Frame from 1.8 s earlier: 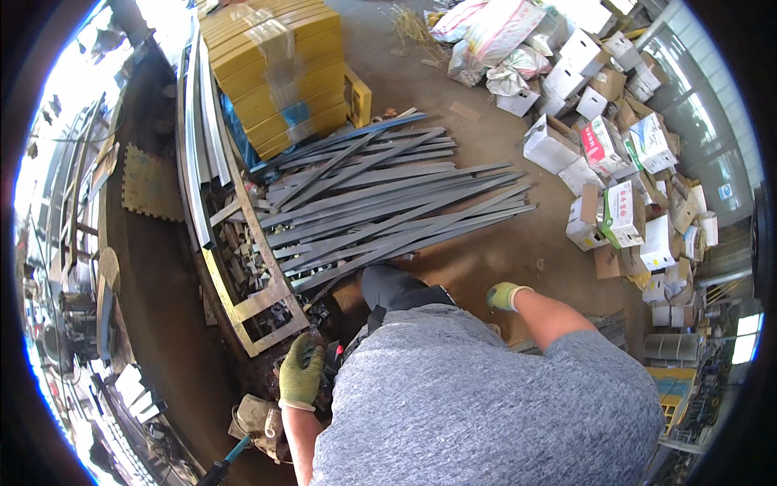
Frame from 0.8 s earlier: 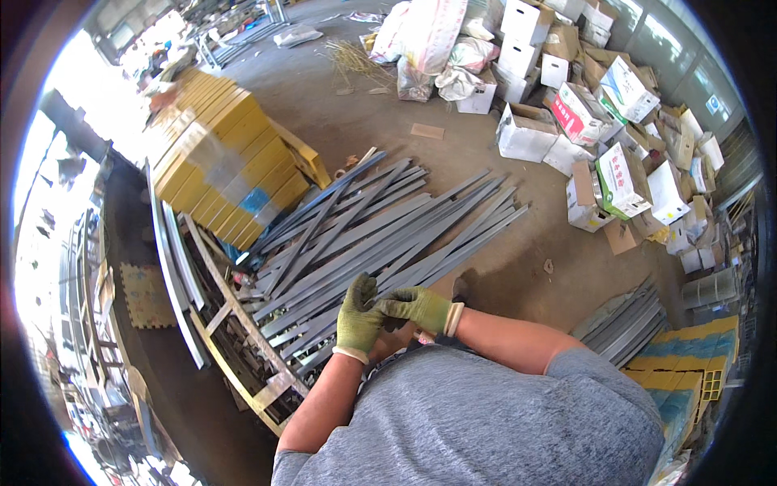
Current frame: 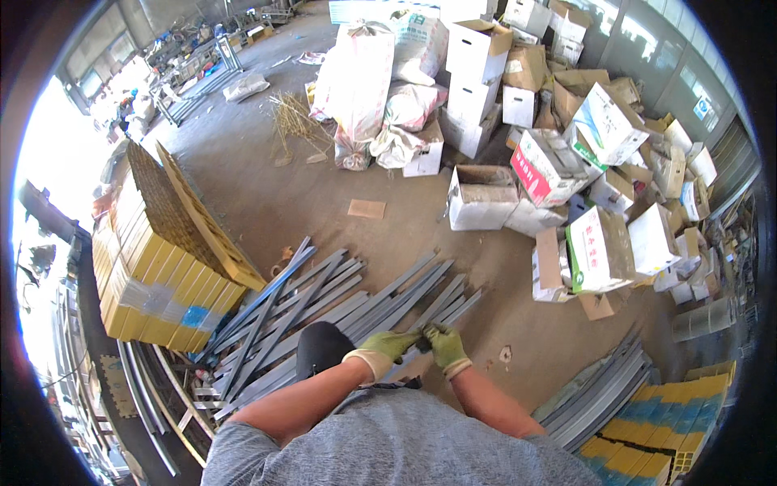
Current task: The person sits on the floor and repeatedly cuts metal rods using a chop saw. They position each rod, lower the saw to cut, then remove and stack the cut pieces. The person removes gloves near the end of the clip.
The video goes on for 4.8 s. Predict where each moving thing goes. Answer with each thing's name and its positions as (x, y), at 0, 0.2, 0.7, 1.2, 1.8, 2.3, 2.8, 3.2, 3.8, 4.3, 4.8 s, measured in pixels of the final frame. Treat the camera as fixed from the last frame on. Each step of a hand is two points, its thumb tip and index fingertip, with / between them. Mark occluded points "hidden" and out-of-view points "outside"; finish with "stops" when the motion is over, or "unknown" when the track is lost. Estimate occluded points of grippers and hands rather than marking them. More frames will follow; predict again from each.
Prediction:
green work glove: (384, 350) (389, 304) (376, 169) (321, 111) (223, 121) (225, 98) (187, 110) (170, 120) (145, 139) stops
left hand: (407, 357)/(417, 334) (415, 281)/(418, 297) (395, 134)/(405, 146) (332, 83)/(344, 90) (220, 91)/(230, 96) (224, 81)/(236, 80) (186, 90)/(193, 92) (161, 103)/(165, 107) (141, 123)/(148, 122) (130, 128)/(135, 125) (128, 137)/(128, 132)
right hand: (423, 325)/(417, 329) (422, 298)/(417, 293) (414, 151)/(415, 154) (338, 98)/(336, 103) (304, 62)/(302, 63) (240, 85)/(239, 88) (199, 92)/(202, 94) (179, 100)/(177, 105) (153, 115)/(154, 116) (146, 133)/(146, 135) (127, 136)/(128, 139)

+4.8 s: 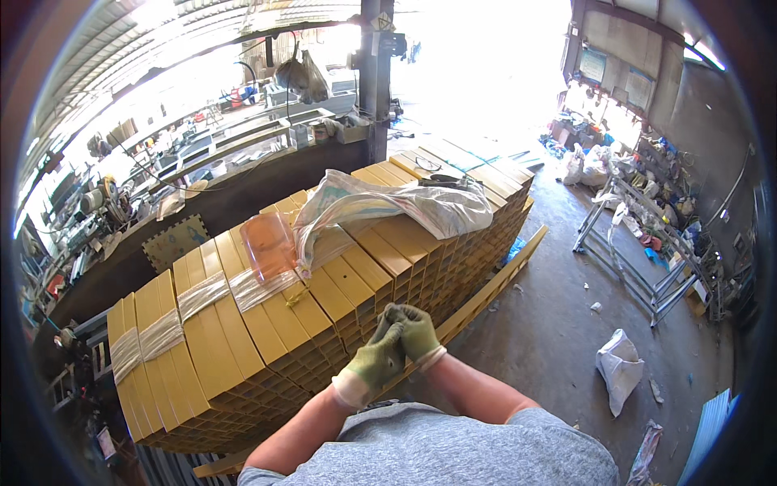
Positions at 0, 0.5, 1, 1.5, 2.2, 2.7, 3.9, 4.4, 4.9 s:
green work glove: (375, 362) (390, 333) (296, 326) stops
left hand: (375, 320)/(402, 311) (366, 332)/(394, 324) (242, 327)/(233, 321) (348, 342)/(353, 358) (336, 370)/(329, 384) (363, 380)/(348, 378) (354, 366)/(329, 356) (352, 366)/(330, 363) (370, 367)/(345, 359)
right hand: (388, 308)/(383, 312) (418, 281)/(414, 287) (388, 313)/(383, 313) (383, 297)/(343, 302) (386, 356)/(350, 353) (396, 345)/(354, 357) (379, 352)/(350, 351) (410, 315)/(380, 318) (380, 367)/(364, 363)

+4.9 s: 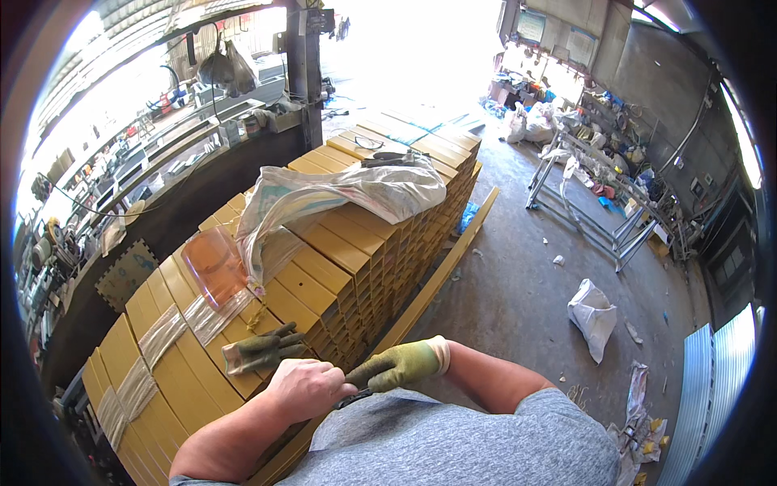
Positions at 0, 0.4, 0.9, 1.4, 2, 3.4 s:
left hand: (356, 392)/(327, 388) (320, 403)/(303, 405) (369, 385)/(347, 385) (330, 409)/(316, 415) (328, 396)/(316, 393) (241, 315)/(246, 322)
right hand: (367, 390)/(347, 386) (395, 417)/(338, 389) (350, 395)/(320, 367) (375, 406)/(338, 391) (318, 371)/(313, 383) (283, 355)/(263, 344)

